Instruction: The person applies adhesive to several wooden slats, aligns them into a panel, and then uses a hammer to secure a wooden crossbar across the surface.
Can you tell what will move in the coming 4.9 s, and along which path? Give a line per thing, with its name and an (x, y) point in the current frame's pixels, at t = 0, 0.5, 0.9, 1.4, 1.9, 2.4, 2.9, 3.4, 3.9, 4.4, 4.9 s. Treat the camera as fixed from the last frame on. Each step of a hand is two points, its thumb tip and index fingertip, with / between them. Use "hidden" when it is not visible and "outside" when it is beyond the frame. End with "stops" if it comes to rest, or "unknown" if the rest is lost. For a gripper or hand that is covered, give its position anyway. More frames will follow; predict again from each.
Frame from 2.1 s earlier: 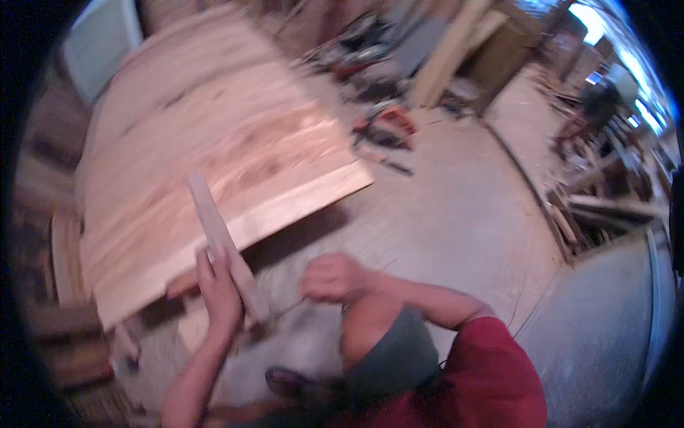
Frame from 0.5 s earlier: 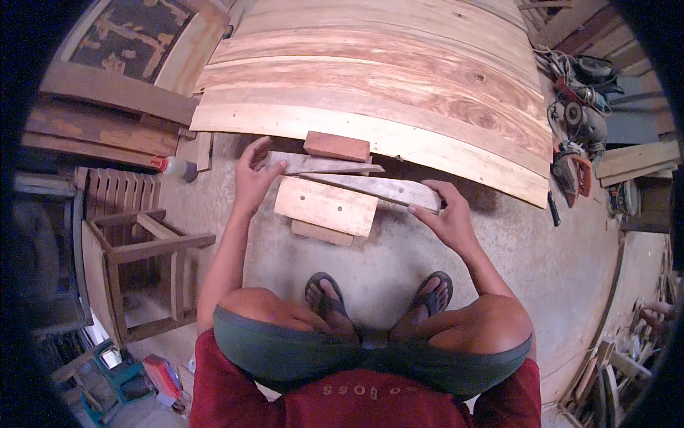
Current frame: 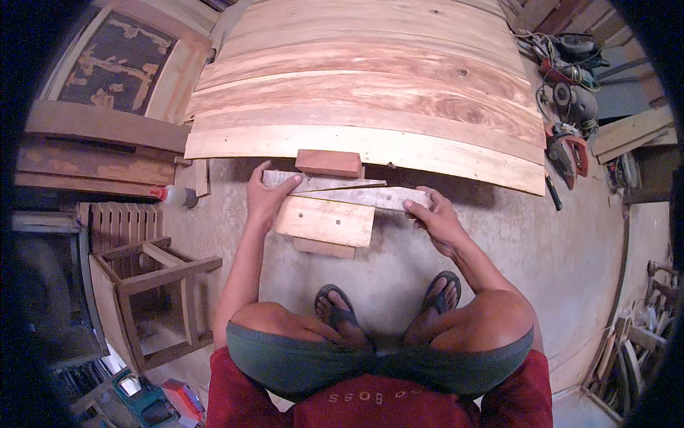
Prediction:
tapered wooden wedge: (313, 183) (312, 186) (309, 185) (337, 181) (353, 174) (353, 174) (321, 188) (317, 190) (320, 188) (305, 192) (303, 191)
tapered wooden wedge: (372, 197) (367, 199) (363, 197) (362, 207) stops
claw hammer with orange and black handle: (550, 187) (550, 187) (550, 187) (550, 187) (557, 214) (563, 254) (532, 209) (603, 253) (510, 226) (459, 220) (524, 212)
left hand: (297, 179)/(270, 164) (299, 181)/(276, 172) (283, 180)/(266, 170) (297, 174)/(277, 141) (319, 186)/(318, 152) (332, 189)/(324, 163) (304, 193)/(271, 184) (307, 185)/(274, 191) (313, 179)/(278, 190) (300, 183)/(269, 192) (301, 183)/(272, 192)
right hand: (406, 201)/(410, 195) (391, 201)/(406, 202) (376, 195)/(391, 197) (522, 230)/(525, 226) (543, 196)/(550, 191) (533, 298)/(525, 301) (464, 285)/(450, 290) (553, 296)/(542, 294) (517, 295)/(510, 300) (437, 293)/(427, 299) (481, 284)/(468, 284)

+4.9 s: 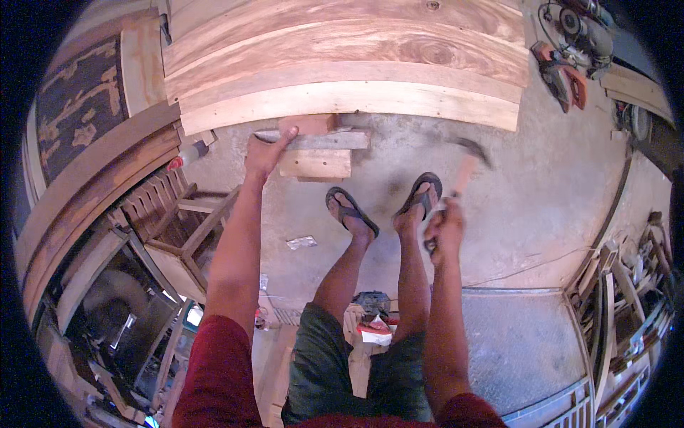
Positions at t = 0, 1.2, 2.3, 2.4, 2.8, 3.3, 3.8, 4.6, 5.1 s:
claw hammer with orange and black handle: (457, 188) (421, 124) (241, 132) (207, 131) (243, 117) (231, 112) (220, 96) (246, 141) (236, 146)
left hand: (295, 132)/(273, 133) (323, 136)/(273, 156) (365, 150)/(322, 181) (357, 151)/(315, 183) (364, 144)/(325, 177) (377, 144)/(333, 176) (385, 129)/(345, 162) (371, 150)/(330, 181) (356, 162)/(320, 174)
right hand: (446, 202)/(436, 200) (457, 164)/(466, 155) (225, 130)/(234, 122) (184, 141)/(193, 135) (222, 124)/(228, 114) (199, 125)/(204, 116) (189, 116)/(192, 107) (224, 138)/(222, 128) (299, 166)/(317, 169)

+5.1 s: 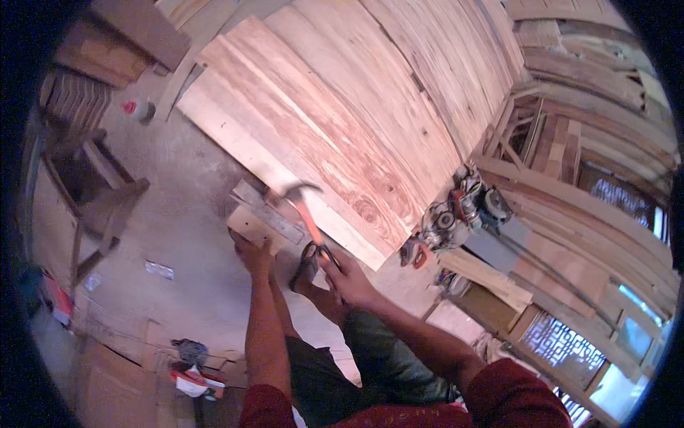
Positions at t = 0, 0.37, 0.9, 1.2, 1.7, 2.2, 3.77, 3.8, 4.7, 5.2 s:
tapered wooden wedge: (256, 201) (256, 201) (270, 208) (266, 207) (264, 207) (271, 207) stops
claw hammer with orange and black handle: (313, 228) (350, 290) (310, 275) (401, 346) (357, 307) (286, 281) (375, 354) (383, 357) (432, 339) (407, 311)
left hand: (269, 240)/(232, 230) (240, 210)/(219, 182) (267, 205)/(245, 185) (260, 193)/(234, 179) (258, 192)/(237, 186) (236, 170)/(228, 175) (315, 352)/(301, 347) (319, 352)/(303, 347) (335, 340)/(321, 324) (351, 343)/(333, 335)
right hand: (319, 257)/(315, 260) (346, 297)/(339, 302) (304, 287)/(299, 289) (395, 336)/(389, 335) (334, 297)/(328, 297) (301, 298)/(304, 291) (368, 361)/(368, 364) (373, 364)/(373, 367) (429, 333)/(422, 332) (396, 305)/(394, 305)

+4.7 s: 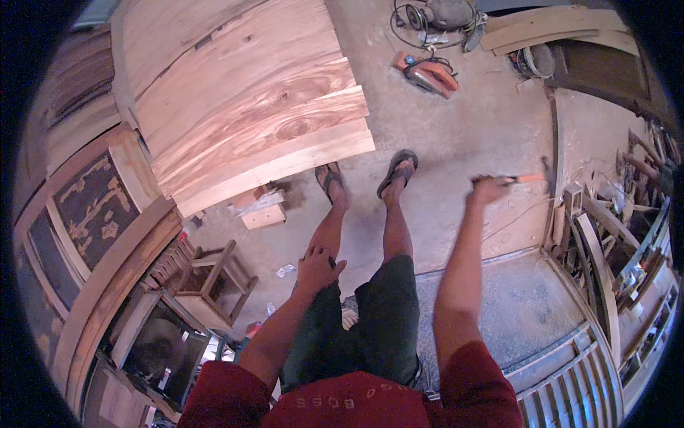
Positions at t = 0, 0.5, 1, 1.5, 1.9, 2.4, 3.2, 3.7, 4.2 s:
claw hammer with orange and black handle: (517, 179) (464, 159) (435, 152) (352, 136) (254, 167) (251, 174) (377, 118) (376, 107) (376, 110)
left hand: (344, 262)/(328, 253) (363, 256)/(346, 257) (365, 200)/(368, 200) (307, 173)/(313, 165) (293, 165)/(305, 154) (293, 160)/(304, 147) (321, 150)/(337, 137) stops
right hand: (504, 173)/(497, 175) (440, 164)/(438, 164) (439, 175)/(440, 172) (371, 146)/(369, 137) (267, 166)/(264, 157) (261, 170)/(259, 160) (389, 134)/(387, 125) stops

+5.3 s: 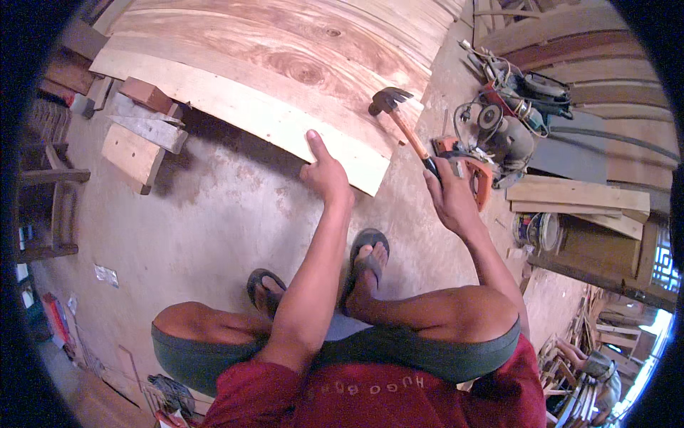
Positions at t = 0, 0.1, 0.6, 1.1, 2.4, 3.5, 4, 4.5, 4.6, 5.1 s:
claw hammer with orange and black handle: (414, 141) (431, 129) (412, 158) (423, 136) (407, 238) (444, 171) (436, 72) (448, 105) (432, 110) (485, 44)
left hand: (311, 131)/(330, 150) (313, 129)/(331, 146) (311, 129)/(323, 155) (313, 129)/(323, 145) (300, 122)/(305, 141) (283, 121)/(282, 122) (274, 124)/(281, 119) stops
right hand: (430, 173)/(436, 159) (435, 171)/(443, 158) (424, 195)/(429, 176) (428, 176)/(434, 165) (416, 251)/(404, 255) (435, 195)/(427, 202) (439, 100)/(444, 94) (450, 145)/(457, 131) (435, 147)/(441, 134) (477, 69)/(480, 65)

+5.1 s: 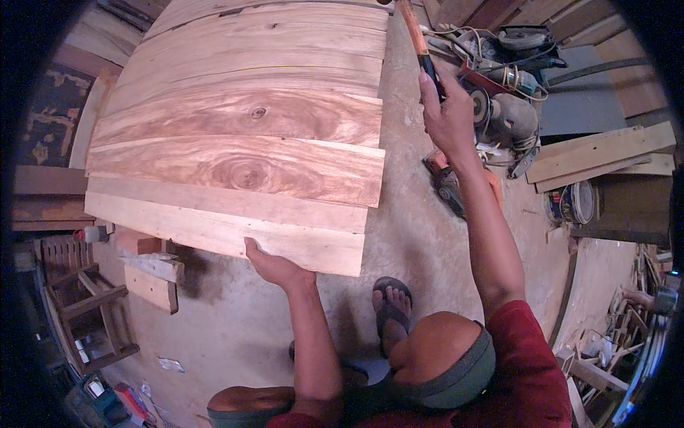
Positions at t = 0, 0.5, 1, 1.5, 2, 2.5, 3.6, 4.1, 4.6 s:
claw hammer with orange and black handle: (418, 41) (397, 26) (390, 36) (388, 37) outside (193, 58) (171, 122) (191, 156) (200, 215)
left hand: (247, 240)/(257, 220) (247, 243)/(259, 222) (249, 243)/(260, 223) (248, 243)/(258, 226) (253, 243)/(259, 234) (266, 237)/(270, 236) (265, 385)/(289, 377) (181, 375)/(208, 377) (195, 390)/(223, 393)
right hand: (422, 80)/(425, 69) (402, 51)/(405, 42) (398, 56)/(401, 46) (398, 62)/(400, 54) (363, 4)/outside (210, 68)/(215, 58) (181, 149)/(190, 132) (196, 182)/(206, 168) (207, 227)/(208, 204)

